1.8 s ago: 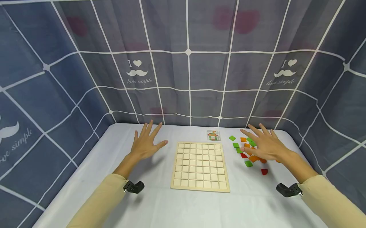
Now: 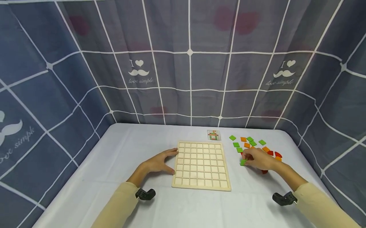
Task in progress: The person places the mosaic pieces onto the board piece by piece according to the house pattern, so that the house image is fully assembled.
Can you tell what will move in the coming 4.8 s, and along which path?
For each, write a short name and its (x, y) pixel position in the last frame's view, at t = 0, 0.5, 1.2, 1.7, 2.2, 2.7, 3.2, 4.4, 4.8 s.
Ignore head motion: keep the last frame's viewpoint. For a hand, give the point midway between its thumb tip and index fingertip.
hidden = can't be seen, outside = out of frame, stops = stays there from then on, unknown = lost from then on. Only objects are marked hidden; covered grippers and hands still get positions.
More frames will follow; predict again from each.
green square mosaic tile: (242, 162) (221, 162) (193, 176) (185, 181) stops
right hand: (243, 165) (222, 164) (194, 177) (185, 183) (185, 182) (192, 182) (214, 163) (240, 150) (236, 151)

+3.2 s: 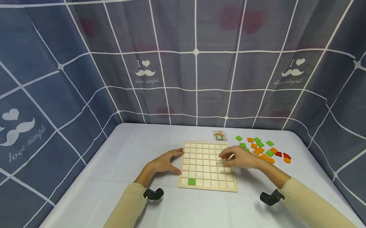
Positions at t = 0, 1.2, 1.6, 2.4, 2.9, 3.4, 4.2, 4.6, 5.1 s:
green square mosaic tile: (247, 150) (246, 150) (242, 151) (211, 158) (193, 171) stops
right hand: (220, 163) (247, 151) (243, 151) (208, 158) (191, 170) (189, 175) (200, 167) (217, 147) (240, 140)

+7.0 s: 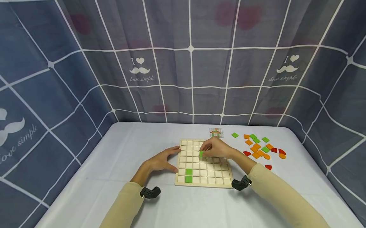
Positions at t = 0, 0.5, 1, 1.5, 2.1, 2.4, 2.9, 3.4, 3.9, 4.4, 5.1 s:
green square mosaic tile: (201, 155) (192, 160) (187, 164) stops
orange square mosaic tile: (256, 155) (256, 155) (256, 155) (256, 155) (256, 155) (256, 155) (256, 155) (256, 155) (256, 155) (256, 155) (248, 155)
right hand: (201, 156) (191, 162) (186, 166) (185, 168) (185, 167) (188, 164) (207, 159) (234, 152) (254, 157) (256, 158) (246, 160)

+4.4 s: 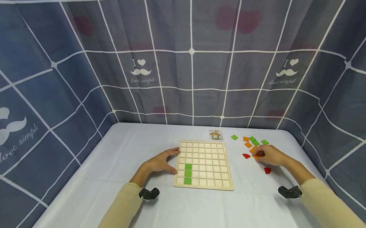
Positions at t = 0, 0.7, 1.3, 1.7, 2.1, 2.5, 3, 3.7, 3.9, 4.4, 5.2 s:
orange square mosaic tile: (256, 157) (248, 157) (222, 159) (202, 171) (194, 178) (194, 181) stops
orange square mosaic tile: (253, 151) (253, 151) (253, 151) (253, 151) (253, 151) (253, 151) (253, 151) (253, 151) (253, 151) (254, 152) (245, 154)
right hand: (255, 160) (246, 162) (220, 160) (202, 172) (192, 178) (194, 183) (197, 180) (240, 151) (248, 151) (252, 155) (243, 154)

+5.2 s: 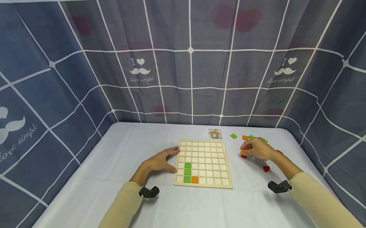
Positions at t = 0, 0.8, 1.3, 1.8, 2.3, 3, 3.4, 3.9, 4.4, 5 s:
orange square mosaic tile: (244, 152) (221, 163) (206, 173) (202, 180) stops
green square mosaic tile: (264, 150) (264, 150) (264, 150) (264, 150) (264, 150) hidden hidden (263, 151) (262, 152) (255, 152)
right hand: (242, 153) (219, 164) (205, 175) (200, 183) (203, 180) (235, 154) (256, 150) (265, 152) (264, 154) (255, 152)

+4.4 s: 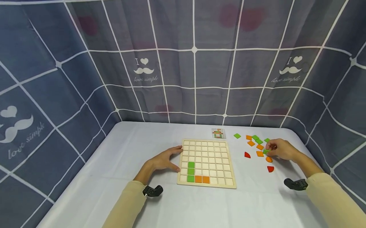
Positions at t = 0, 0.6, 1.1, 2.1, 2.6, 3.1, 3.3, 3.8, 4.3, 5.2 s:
green square mosaic tile: (266, 152) (259, 152) (239, 159) (213, 180) stops
green square mosaic tile: (237, 136) (237, 136) (237, 136) (237, 136) (237, 136) (237, 136) (237, 136) (237, 136) (238, 136) (233, 144)
right hand: (268, 154) (259, 152) (240, 161) (212, 183) (212, 181) (222, 164) (230, 149) (239, 136) (239, 137) (234, 145)

